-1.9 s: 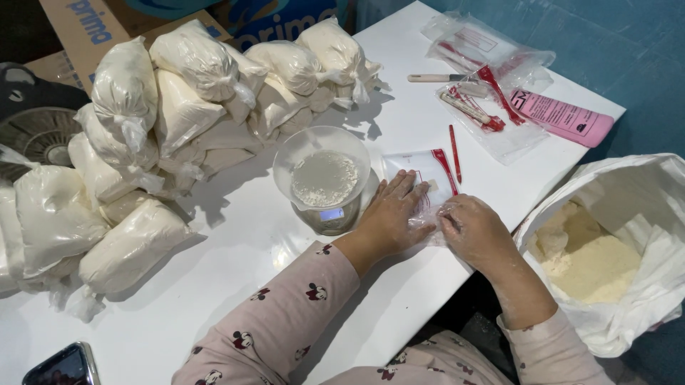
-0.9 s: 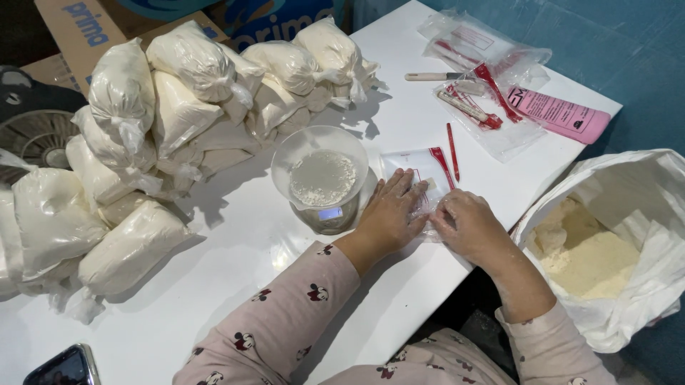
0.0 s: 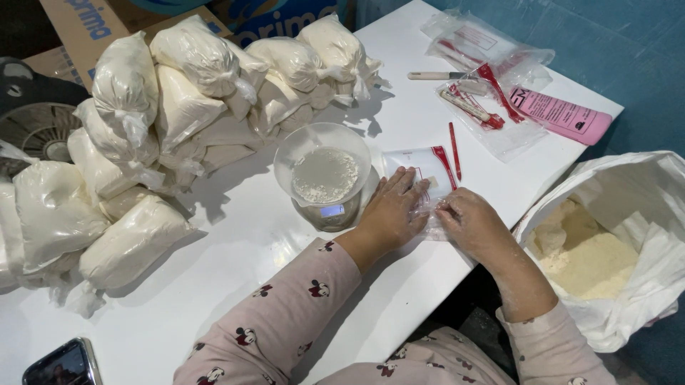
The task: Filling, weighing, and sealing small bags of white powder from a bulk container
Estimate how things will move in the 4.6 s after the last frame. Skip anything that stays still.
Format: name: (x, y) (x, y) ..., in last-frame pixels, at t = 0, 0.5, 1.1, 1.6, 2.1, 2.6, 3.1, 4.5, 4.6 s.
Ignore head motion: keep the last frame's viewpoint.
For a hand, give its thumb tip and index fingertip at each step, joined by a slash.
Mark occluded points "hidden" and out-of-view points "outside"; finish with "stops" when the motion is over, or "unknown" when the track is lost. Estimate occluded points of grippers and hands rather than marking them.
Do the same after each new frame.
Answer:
small clear plastic bag: hidden (437, 224) (507, 201) (533, 247) (491, 184) (450, 235) (447, 233) (454, 220) (449, 212)
left hand: (425, 217)/(425, 180) (424, 220)/(426, 178) (421, 205)/(422, 164) (479, 249)/(505, 210) (451, 216)/(462, 211) (444, 199)/(438, 198) (431, 179)/(427, 187) (434, 222)/(442, 201) (443, 225)/(466, 207)
right hand: (439, 213)/(441, 210) (444, 220)/(445, 214) (577, 182)/(596, 180) (610, 103)/(614, 109) (543, 157)/(568, 125) (431, 253)/(463, 208) (456, 238)/(462, 231) (462, 237)/(467, 214) (473, 234)/(474, 212)

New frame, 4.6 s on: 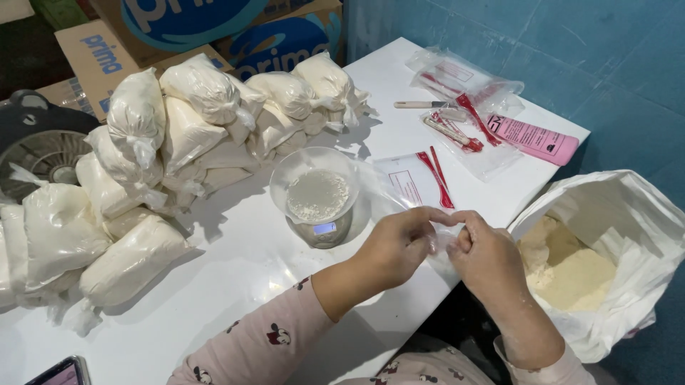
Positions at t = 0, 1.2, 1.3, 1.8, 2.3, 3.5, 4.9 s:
small clear plastic bag: (428, 222) (432, 228) (439, 222) (441, 224) (450, 237) (573, 249) (558, 259)
left hand: (422, 233)/(441, 216) (406, 208)/(403, 174) (407, 235)/(417, 194) (416, 228)/(422, 210) (441, 232)/(431, 234) (572, 226)/(564, 230) (558, 228)/(551, 231)
right hand: (452, 244)/(453, 223) (446, 258)/(446, 226) (432, 254)/(438, 226) (452, 219)/(451, 198) (438, 248)/(443, 239) (560, 232)/(567, 229) (566, 248)/(568, 228)

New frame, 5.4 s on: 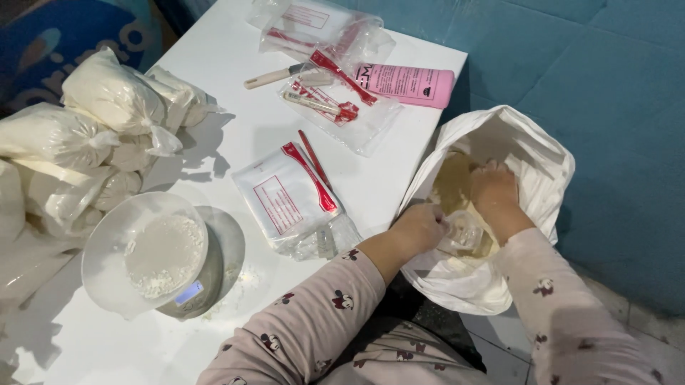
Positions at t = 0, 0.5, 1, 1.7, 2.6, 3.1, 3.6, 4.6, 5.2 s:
small clear plastic bag: (462, 233) (459, 229) (456, 216) (462, 233) (456, 213) (451, 219) (454, 222) (456, 216) (450, 222)
small powder-coated scoop: (470, 205) (477, 189) (483, 176) (493, 184) (469, 180) (491, 203) (465, 200) (466, 175) (465, 203)
left hand: (447, 224)/(441, 224) (450, 222)/(443, 219) (451, 206)/(448, 211) (444, 229)/(443, 226) (445, 210)/(445, 207) (446, 203)/(444, 208) (450, 212)/(447, 214) (449, 208)/(445, 215) (444, 203)/(445, 212)
right hand: (476, 181)/(475, 170) (454, 187)/(459, 180) (518, 164)/(511, 159) (492, 173)/(495, 160) (493, 164)/(486, 162) (531, 183)/(525, 183) (477, 185)/(479, 182) (480, 168)/(476, 163) (466, 195)/(469, 190)

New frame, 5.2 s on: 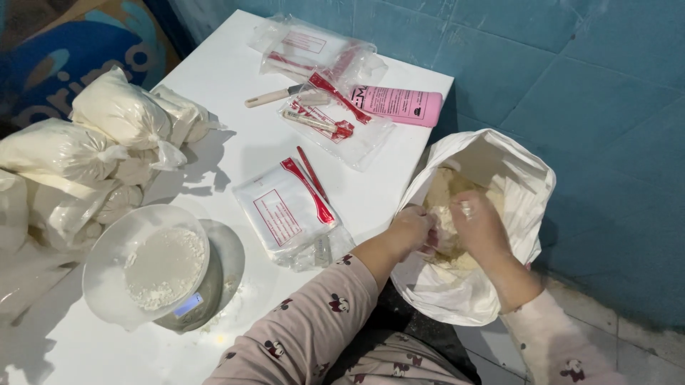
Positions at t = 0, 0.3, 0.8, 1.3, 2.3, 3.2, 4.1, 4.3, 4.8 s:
small clear plastic bag: (441, 233) (450, 235) (442, 234) (441, 229) (450, 236) (446, 219) (446, 227) (447, 217) (445, 218)
small powder-coated scoop: (454, 214) (461, 205) (454, 195) (450, 188) (472, 186) hidden (449, 207) (488, 190) (463, 247)
left hand: (434, 215)/(436, 223) (435, 232)/(436, 235) (435, 245)/(435, 245) (434, 237)/(433, 236) (434, 246)/(433, 246) (438, 220)/(436, 222) (435, 220)/(437, 226) (435, 217)/(431, 219) (432, 215)/(432, 215)
right hand: (454, 206)/(457, 202) (473, 191)/(471, 184) (433, 175)/(435, 170) (462, 181)/(463, 177) (479, 172)/(474, 165) (453, 177)/(451, 174) (459, 200)/(457, 195) (499, 175)/(497, 171) (468, 228)/(466, 226)

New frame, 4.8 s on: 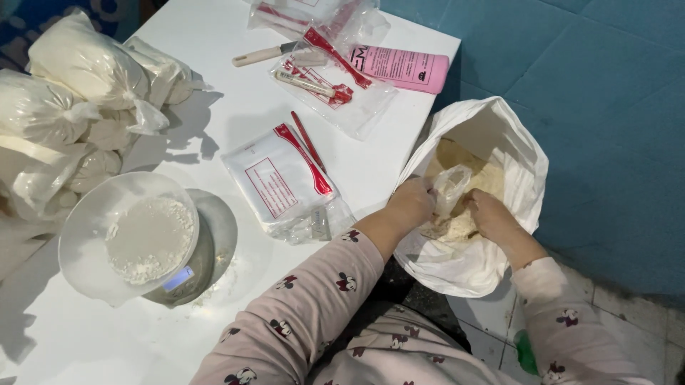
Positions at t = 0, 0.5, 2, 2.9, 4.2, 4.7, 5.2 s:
small powder-coated scoop: (462, 222) (488, 199) (466, 220) (492, 171) (469, 183) (503, 164) hidden
right hand: (469, 203)/(466, 201) (507, 172)/(504, 175) (476, 203)/(473, 206) (493, 165)/(496, 159) (496, 158)/(500, 158) (506, 163)/(514, 163) (470, 178)/(466, 183)

